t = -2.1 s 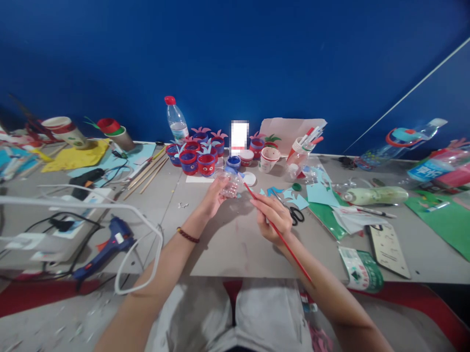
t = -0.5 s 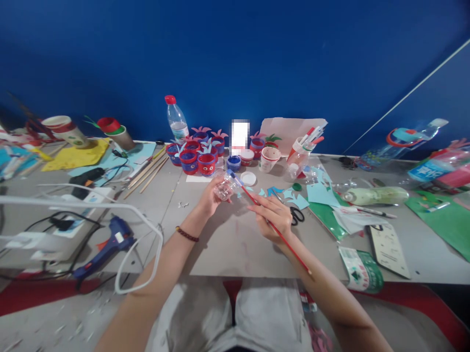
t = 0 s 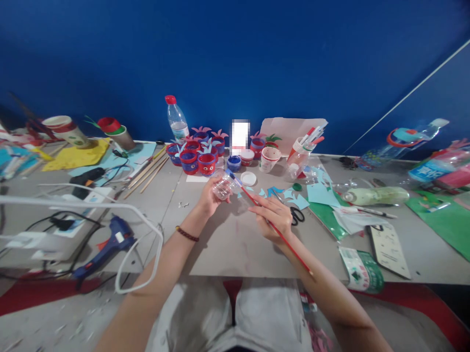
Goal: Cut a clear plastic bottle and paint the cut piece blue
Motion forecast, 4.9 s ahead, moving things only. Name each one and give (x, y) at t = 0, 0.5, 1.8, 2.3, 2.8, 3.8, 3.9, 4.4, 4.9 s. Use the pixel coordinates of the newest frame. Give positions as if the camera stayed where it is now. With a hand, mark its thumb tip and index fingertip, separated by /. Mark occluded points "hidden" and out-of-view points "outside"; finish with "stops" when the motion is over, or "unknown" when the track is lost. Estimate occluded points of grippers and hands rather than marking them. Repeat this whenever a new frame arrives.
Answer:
long red paintbrush: (270, 223) (271, 223) (285, 199) (290, 205) (279, 217) (274, 224) (273, 225) (283, 218) (286, 210)
left hand: (220, 177)/(226, 182) (219, 176)/(226, 182) (227, 178)/(226, 176) (235, 183)/(231, 177) (240, 188)/(235, 176) (241, 189)/(230, 177) stops
right hand: (261, 211)/(247, 211) (261, 211)/(249, 213) (276, 197)/(270, 195) (273, 195)/(266, 190) (263, 204)/(254, 197) (259, 210)/(248, 207) (257, 213)/(246, 209) (265, 207)/(254, 201) (268, 201)/(258, 196)

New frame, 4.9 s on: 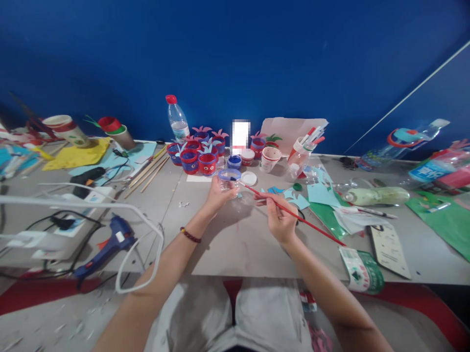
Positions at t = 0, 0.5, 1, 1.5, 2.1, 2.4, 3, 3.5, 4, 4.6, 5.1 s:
long red paintbrush: (286, 210) (289, 213) (281, 218) (278, 224) (289, 218) (284, 214) (281, 213) (287, 212) (278, 212) (280, 214) (284, 217)
left hand: (240, 189)/(228, 178) (238, 187)/(230, 175) (239, 188)/(221, 176) (234, 188)/(218, 176) (233, 188)/(221, 177) (236, 189)/(223, 179) (237, 187)/(222, 179) (232, 179)/(223, 177) (235, 185)/(220, 174) (235, 186)/(219, 172) (233, 185)/(222, 175)
right hand: (268, 201)/(259, 196) (270, 198)/(263, 193) (264, 204)/(255, 199) (262, 207)/(251, 202) (266, 203)/(256, 199) (267, 203)/(260, 196) (265, 201)/(256, 195) (271, 198)/(262, 194) (266, 200)/(257, 196) stops

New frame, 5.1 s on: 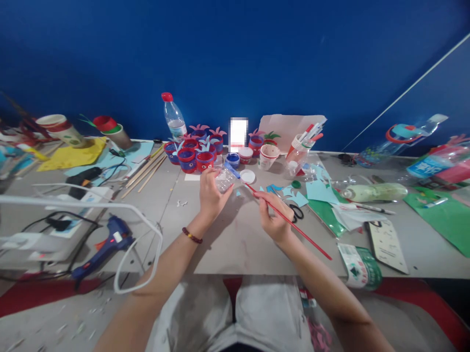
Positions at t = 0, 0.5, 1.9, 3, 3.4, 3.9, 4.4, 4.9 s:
long red paintbrush: (282, 215) (285, 215) (294, 217) (292, 217) (285, 216) (287, 216) (292, 216) (291, 217)
left hand: (231, 184)/(220, 173) (224, 183)/(226, 172) (223, 185)/(233, 175) (231, 177)/(227, 176) (232, 179)/(228, 176) (227, 175)/(225, 176) (231, 182)/(216, 169) (228, 186)/(235, 176)
right hand: (263, 201)/(254, 196) (264, 200)/(254, 197) (268, 200)/(258, 197) (270, 199)/(267, 195) (264, 200)/(259, 197) (265, 200)/(260, 198) (270, 197)/(264, 193) (267, 197)/(262, 194)

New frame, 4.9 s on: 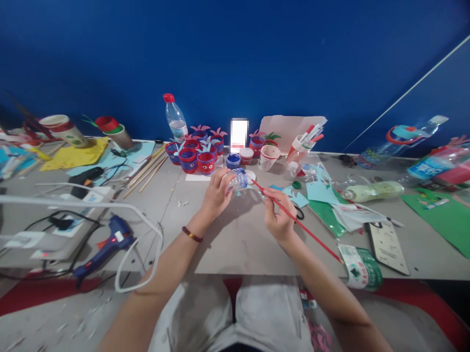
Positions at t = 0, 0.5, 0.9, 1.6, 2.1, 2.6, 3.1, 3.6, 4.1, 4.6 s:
clear plastic bottle piece with blue-painted rim: (236, 179) (235, 179) (235, 181) (233, 178) (238, 180) (235, 179) (226, 175) (231, 174) (223, 171) (222, 172)
long red paintbrush: (292, 217) (284, 220) (282, 222) (285, 221) (284, 223) (284, 228) (292, 228) (296, 226) (287, 203) (279, 196)
left hand: (229, 186)/(235, 176) (230, 186)/(233, 175) (232, 187)/(231, 174) (226, 184)/(230, 174) (228, 187)/(237, 179) (227, 186)/(234, 178) (232, 182)/(218, 165) (225, 172)/(222, 172) (218, 169)/(226, 173) (223, 170)/(225, 172)
right hand: (268, 197)/(262, 195) (263, 202)/(257, 199) (262, 204)/(256, 200) (266, 204)/(259, 199) (265, 204)/(257, 199) (264, 207)/(256, 204) (266, 206)/(257, 205) (275, 205)/(267, 200) (272, 195)/(266, 193) (264, 191)/(260, 192)

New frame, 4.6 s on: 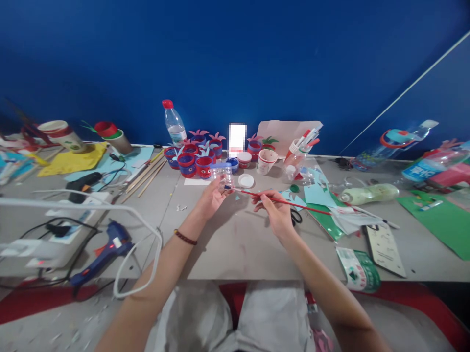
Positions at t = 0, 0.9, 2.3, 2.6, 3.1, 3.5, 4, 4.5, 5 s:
long red paintbrush: (277, 200) (278, 222) (278, 133) (257, 140) (249, 147) stops
right hand: (262, 195)/(259, 197) (258, 207)/(249, 204) (253, 138)/(254, 140) (241, 147)/(243, 150) (236, 154)/(235, 156) stops

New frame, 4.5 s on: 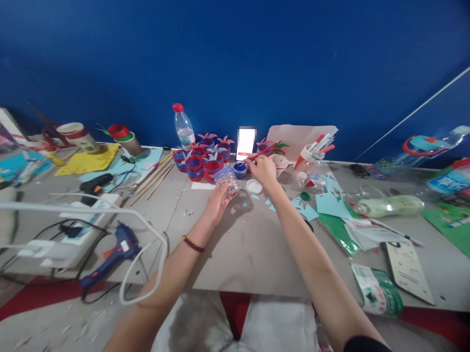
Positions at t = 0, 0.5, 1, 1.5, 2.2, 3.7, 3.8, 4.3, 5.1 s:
long red paintbrush: (260, 153) (260, 153) (260, 152) (261, 152) (261, 150) (263, 148) (263, 149) (263, 148) (281, 145)
left hand: (227, 182)/(230, 182) (227, 182)/(229, 182) (228, 182)/(230, 182) (227, 182)/(230, 183) (227, 182)/(230, 182) (217, 175)/(227, 175) stops
right hand: (246, 160)/(246, 162) (246, 159)/(245, 161) (247, 158)/(246, 160) (247, 158)/(246, 159) (247, 158)/(246, 161) (248, 156)/(248, 161) (248, 156)/(248, 160) (248, 156)/(248, 160) (267, 142)/(266, 152)

